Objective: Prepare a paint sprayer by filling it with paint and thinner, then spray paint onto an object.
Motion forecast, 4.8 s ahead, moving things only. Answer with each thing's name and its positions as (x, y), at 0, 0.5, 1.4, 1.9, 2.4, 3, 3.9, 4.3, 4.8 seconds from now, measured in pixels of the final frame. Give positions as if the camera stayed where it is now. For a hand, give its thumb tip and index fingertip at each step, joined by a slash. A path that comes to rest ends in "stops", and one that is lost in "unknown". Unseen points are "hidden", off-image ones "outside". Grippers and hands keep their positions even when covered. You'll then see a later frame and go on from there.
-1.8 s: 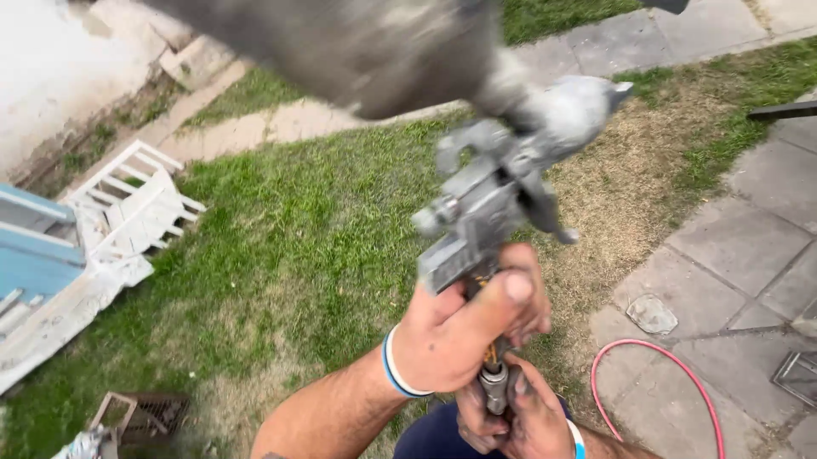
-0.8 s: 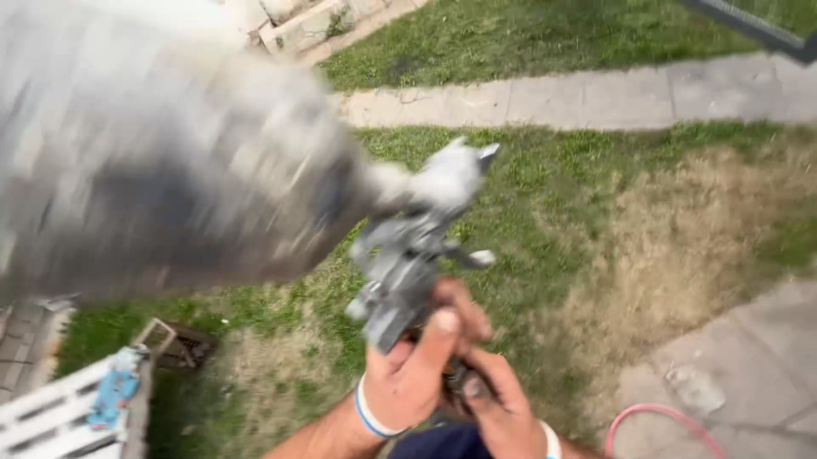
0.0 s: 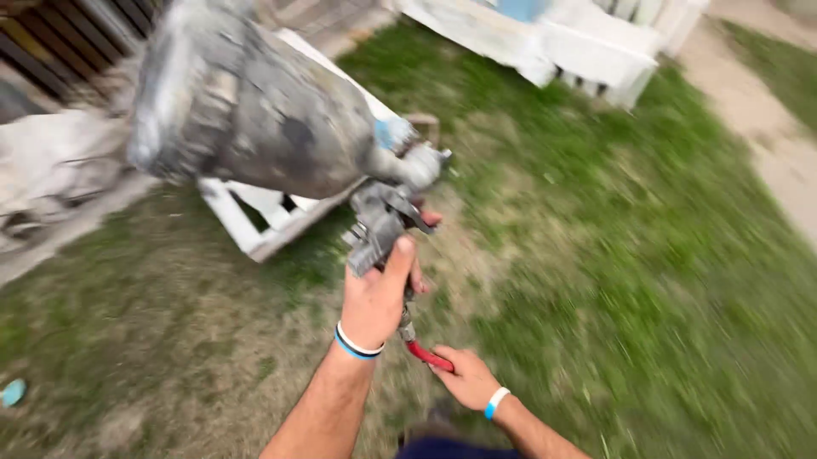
gray paint spray gun with cup: (370, 172) (354, 81) (349, 151) (352, 146) (360, 135) (351, 143) (351, 153) (368, 136) (366, 146)
red air hose: (430, 358) (415, 251) (401, 222) (407, 208) (440, 201) (423, 189) (409, 175) (419, 176) (437, 170)
left hand: (415, 237)/(430, 213) (384, 108)/(383, 107) (366, 157)/(362, 164) (363, 148)/(361, 158) (380, 138)/(385, 148) (360, 143)/(366, 151) (362, 148)/(359, 156) (375, 132)/(377, 142) (373, 141)/(373, 151)
right hand: (434, 371)/(434, 364) (413, 255)/(413, 255) (406, 224)/(410, 229) (412, 208)/(423, 213) (455, 198)/(462, 204) (440, 185)/(444, 190) (432, 173)/(431, 176) (441, 172)/(436, 176) (446, 167)/(443, 171)

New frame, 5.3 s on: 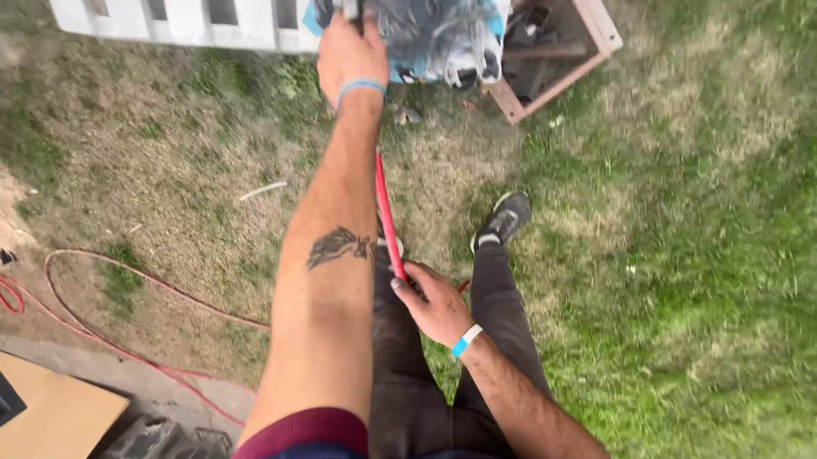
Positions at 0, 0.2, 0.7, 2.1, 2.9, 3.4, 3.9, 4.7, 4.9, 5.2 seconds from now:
gray paint spray gun with cup: (350, 9) (354, 10) (353, 10) (424, 152) (558, 99) (541, 74) (540, 95) (622, 77) (662, 25) (654, 27)
red air hose: (389, 236) (389, 227) (383, 233) (393, 358) (438, 299) (411, 242) (423, 286) (559, 277) (585, 265) (602, 271)
left hand: (373, 10)/(355, 27) (373, 15)/(358, 40) (375, 9)/(362, 27) (408, 262)/(404, 210) (334, 332)/(317, 307) (337, 331)/(325, 310) (333, 327)/(323, 307) (424, 361)/(403, 349) (451, 363)/(429, 352) (474, 368)/(456, 358)
right hand: (394, 285)/(397, 268) (396, 281)/(400, 269) (387, 280)/(392, 266) (400, 273)/(418, 204) (537, 119)/(531, 121) (517, 100)/(511, 101) (514, 123)/(521, 125) (610, 115)/(612, 112) (642, 76)/(655, 72) (639, 75)/(653, 72)

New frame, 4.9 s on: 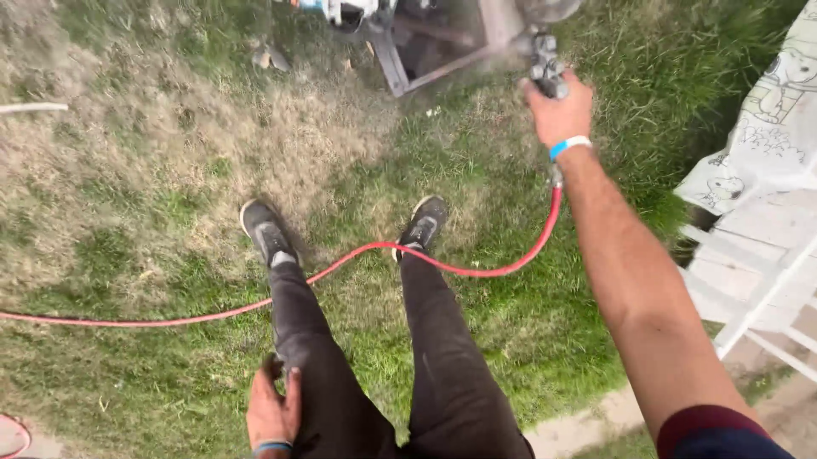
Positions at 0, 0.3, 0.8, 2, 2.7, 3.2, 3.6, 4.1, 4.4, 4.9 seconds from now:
gray paint spray gun with cup: (545, 45) (537, 44) outside outside outside outside (551, 65) (561, 81) outside (544, 23)
red air hose: (447, 268) (462, 274) (444, 256) (343, 202) (325, 203) (315, 184) (322, 207) (325, 194) (315, 199) (334, 231)
left hand: (293, 371)/(267, 357) (321, 375)/(300, 363) (316, 375)/(297, 362) (114, 284)/(108, 263) (94, 266)/(97, 250) (84, 272)/(88, 255) (81, 274)/(84, 257) (85, 280)/(89, 262) (82, 280)/(89, 266) (87, 285)/(93, 269)
right hand: (522, 89)/(531, 89) (518, 88)/(529, 89) (523, 25)/(528, 30) outside (515, 6)/(506, 26) outside (523, 59)/(508, 78) (524, 69)/(520, 83) (503, 8)/(497, 19) (507, 53)/(509, 62)

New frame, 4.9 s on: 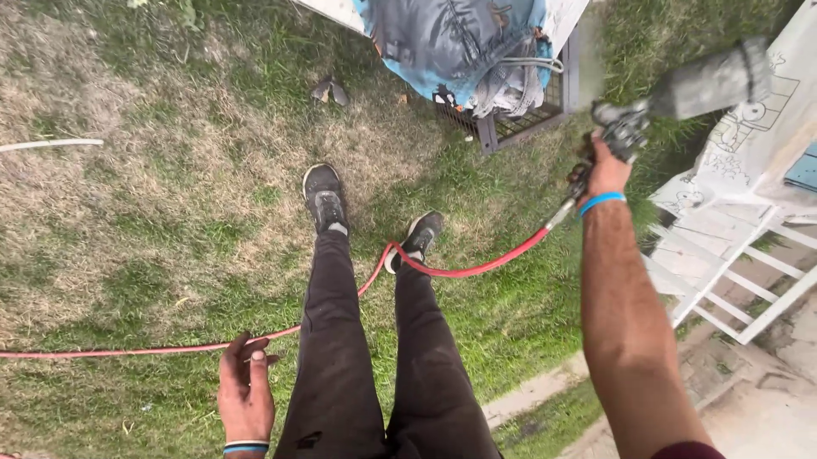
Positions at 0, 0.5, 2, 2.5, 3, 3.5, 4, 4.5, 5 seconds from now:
gray paint spray gun with cup: (634, 115) (637, 91) (591, 136) (607, 132) (576, 124) (586, 123) (590, 125) (569, 118) (616, 147)
red air hose: (428, 270) (450, 272) (490, 297) (473, 295) (460, 287) (446, 309) (446, 314) (448, 298) (467, 310)
left hand: (258, 356)/(247, 337) (266, 361)/(254, 340) (428, 362)/(397, 357) (429, 363)/(398, 356) (426, 360)/(396, 353) (423, 359)/(394, 352) (410, 364)/(383, 355) (401, 367)/(377, 359) (408, 365)/(385, 356)
right hand: (598, 133)/(595, 138) (623, 120)/(617, 124) (579, 160)/(577, 162) (589, 150)/(591, 152) (566, 145)/(570, 146) (559, 144)/(561, 143) (564, 149)/(566, 152) (558, 148)/(565, 148) (588, 137)/(591, 144)

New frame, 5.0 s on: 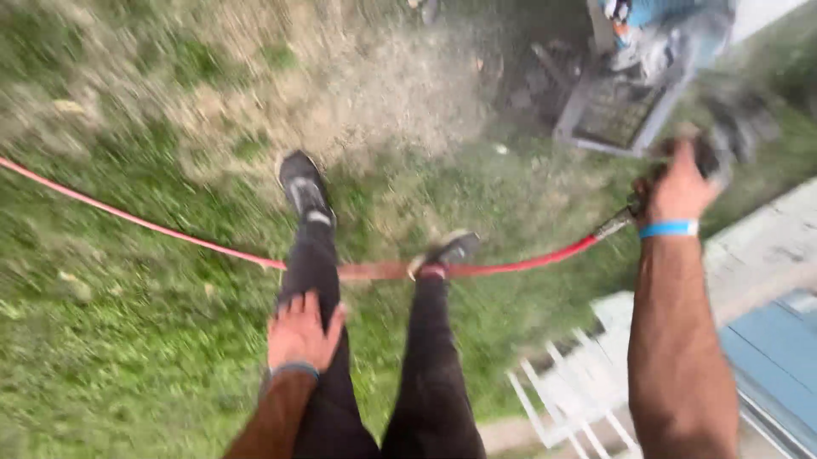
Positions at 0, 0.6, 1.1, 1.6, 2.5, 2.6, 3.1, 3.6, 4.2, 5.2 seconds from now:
gray paint spray gun with cup: (715, 138) (713, 22) outside (738, 11) (702, 116) (719, 142) (719, 83) (712, 173) (744, 328) (607, 168)
red air hose: (440, 270) (402, 236) (416, 235) (404, 269) (410, 289) (412, 287) (488, 357) outside outside (469, 371)
left hand: (341, 302)/(311, 284) (320, 288)/(293, 272) (322, 299)/(295, 285) (266, 319)/(248, 309) (207, 277)/(188, 253) (216, 279)/(194, 254) (402, 250)/(363, 178) unknown
right hand: (693, 115)/(685, 128) (674, 61)/(673, 76) (709, 20)/(708, 36) (675, 65)/(670, 62) (633, 182)/(644, 175) (639, 181)/(642, 170) (640, 190)/(693, 163) (627, 266)/(728, 222) (545, 262)/(564, 216) (580, 238)/(651, 198)

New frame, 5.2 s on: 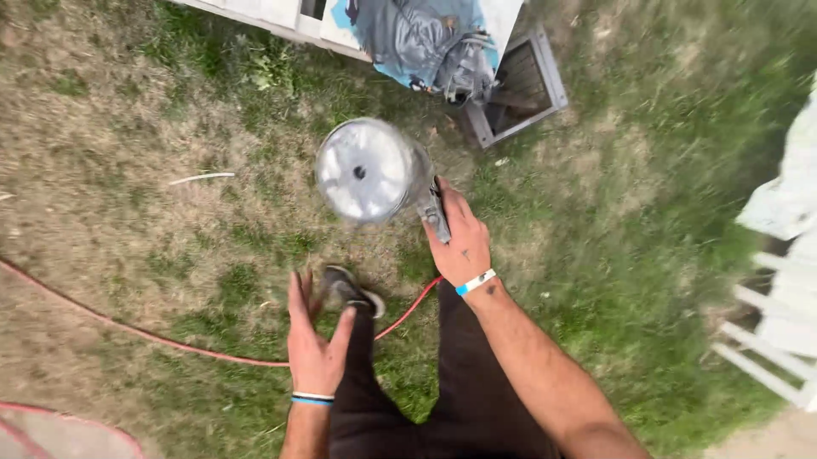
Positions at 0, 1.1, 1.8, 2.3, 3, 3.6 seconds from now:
gray paint spray gun with cup: (402, 185) (465, 101) (471, 97) (460, 107) (466, 108) (471, 50)
red air hose: (396, 321) (387, 279) (392, 297) (386, 296) (372, 281) (379, 271)
left hand: (353, 316)/(292, 281) (317, 342)/(289, 331) (322, 350)/(297, 342) (321, 341)/(302, 333) (312, 324)/(292, 313) (324, 318)/(305, 316)
right hand: (428, 221)/(443, 179) (468, 151)/(481, 155) (471, 147)/(483, 151) (461, 156)/(471, 164) (459, 155)/(463, 154) (459, 97)/(459, 99)

